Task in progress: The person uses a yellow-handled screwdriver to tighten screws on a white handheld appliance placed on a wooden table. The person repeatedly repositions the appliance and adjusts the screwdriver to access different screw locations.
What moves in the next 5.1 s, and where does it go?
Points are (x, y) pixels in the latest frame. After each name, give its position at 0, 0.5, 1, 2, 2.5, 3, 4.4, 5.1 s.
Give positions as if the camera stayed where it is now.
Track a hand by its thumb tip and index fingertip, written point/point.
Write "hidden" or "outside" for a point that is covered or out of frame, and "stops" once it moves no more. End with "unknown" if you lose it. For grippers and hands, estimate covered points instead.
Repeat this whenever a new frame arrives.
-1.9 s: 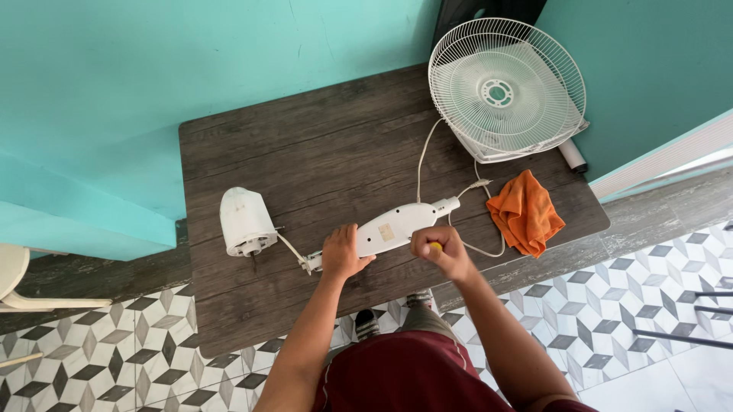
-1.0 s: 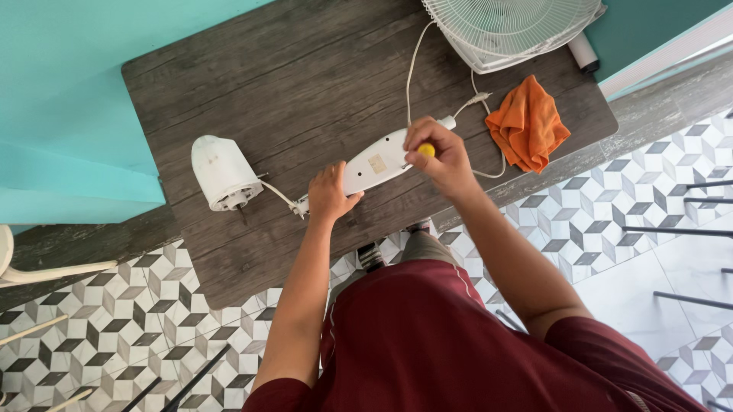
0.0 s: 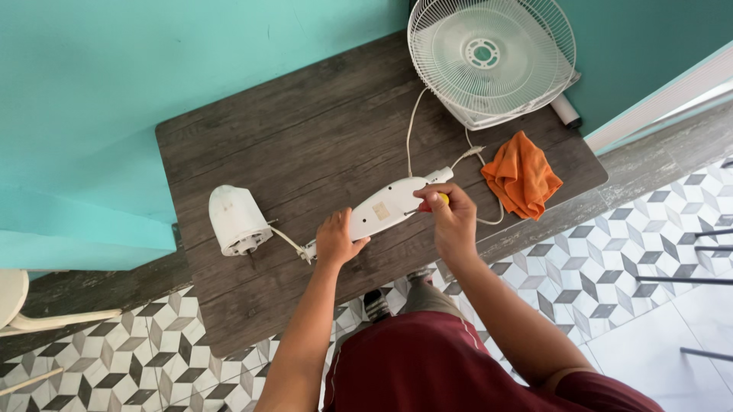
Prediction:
right hand: (427, 195)/(424, 195) (414, 212)/(416, 225) (405, 208)/(407, 218) (419, 196)/(414, 204) (410, 214)/(413, 218) (416, 224)/(424, 228) (416, 211)/(417, 213) (424, 198)/(415, 200)

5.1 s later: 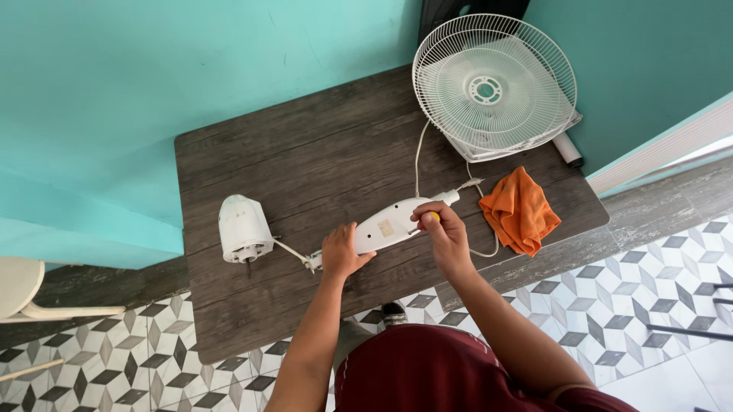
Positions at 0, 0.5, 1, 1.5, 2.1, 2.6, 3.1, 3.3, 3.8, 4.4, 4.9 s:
yellow-handled screwdriver: (425, 222) (422, 238) (420, 237) (423, 222) (420, 221) (427, 221) (424, 222) (426, 231) (433, 222) (418, 218) (399, 231)
right hand: (422, 220)/(415, 221) (414, 246)/(417, 248) (408, 241)/(413, 248) (422, 215)/(415, 223) (421, 212)/(410, 217) (421, 217)/(426, 213) (428, 208)/(418, 214) (416, 233)/(418, 243) (428, 218)/(424, 222) (419, 225)/(433, 233) (398, 236)/(408, 245)

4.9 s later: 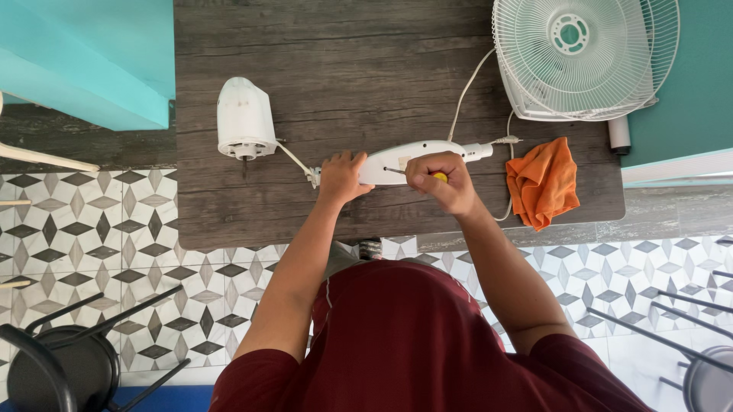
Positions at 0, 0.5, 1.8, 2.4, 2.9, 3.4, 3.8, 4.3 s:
yellow-handled screwdriver: (420, 174) (413, 170) (408, 181) (399, 182) (413, 167) (406, 182) (403, 196) (412, 165)
right hand: (418, 180)/(425, 193) (400, 174)/(412, 186) (392, 191)/(400, 196) (384, 181)/(385, 188) (401, 167)/(398, 169) (397, 190)/(394, 186) (384, 210)/(395, 209) (408, 162)/(399, 171)

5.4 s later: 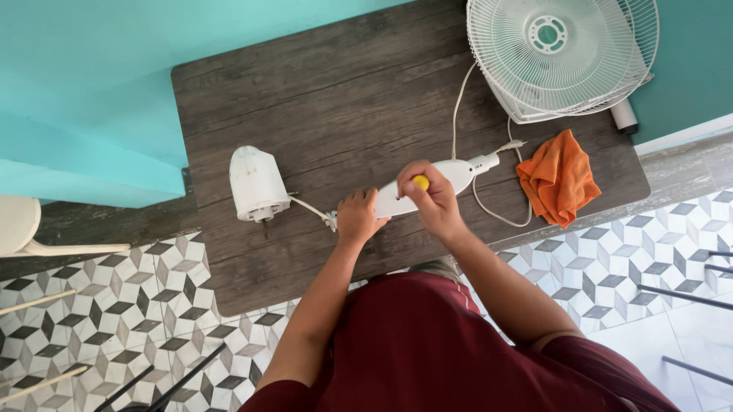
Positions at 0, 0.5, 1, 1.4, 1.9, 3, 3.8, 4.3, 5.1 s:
yellow-handled screwdriver: (415, 187) (418, 181) (414, 180) (402, 221) (399, 213) (406, 198) (399, 212) (397, 205) (400, 195)
right hand: (405, 187)/(402, 188) (418, 169)/(413, 170) (407, 171)/(406, 172) (392, 234)/(397, 229) (388, 217)/(393, 220) (396, 204)/(395, 206) (385, 224)/(385, 216) (393, 211)/(380, 208) (399, 190)/(387, 187)

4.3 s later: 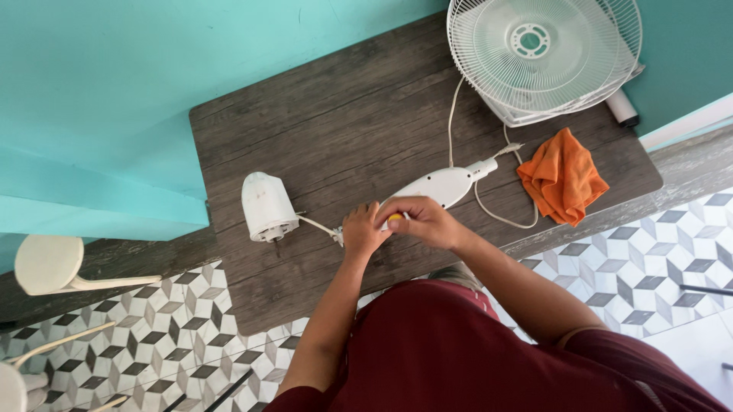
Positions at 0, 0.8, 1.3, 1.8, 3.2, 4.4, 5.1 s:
right hand: (390, 224)/(379, 223) (395, 204)/(384, 203) (388, 214)/(382, 199) (387, 217)/(395, 207) (400, 214)/(387, 203) (394, 205)/(384, 203) (390, 215)/(394, 204)

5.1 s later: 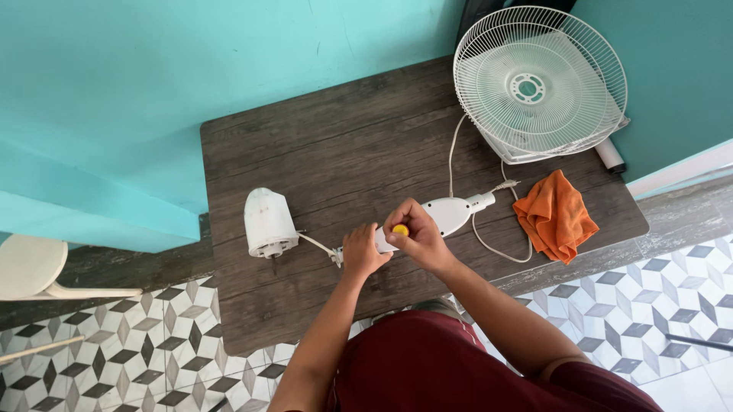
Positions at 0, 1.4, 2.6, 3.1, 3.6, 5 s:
yellow-handled screwdriver: (400, 232) (412, 228) (418, 222) (413, 231) (392, 238) (390, 242)
left hand: (391, 254)/(377, 225) (379, 261)/(367, 243) (381, 264)/(369, 246) (382, 263)/(369, 244) (381, 262)/(368, 244) (376, 255)/(366, 240)
right hand: (392, 235)/(395, 225) (416, 226)/(404, 216) (418, 222)/(401, 213) (424, 224)/(414, 235) (394, 234)/(391, 247) (380, 254)/(397, 253)

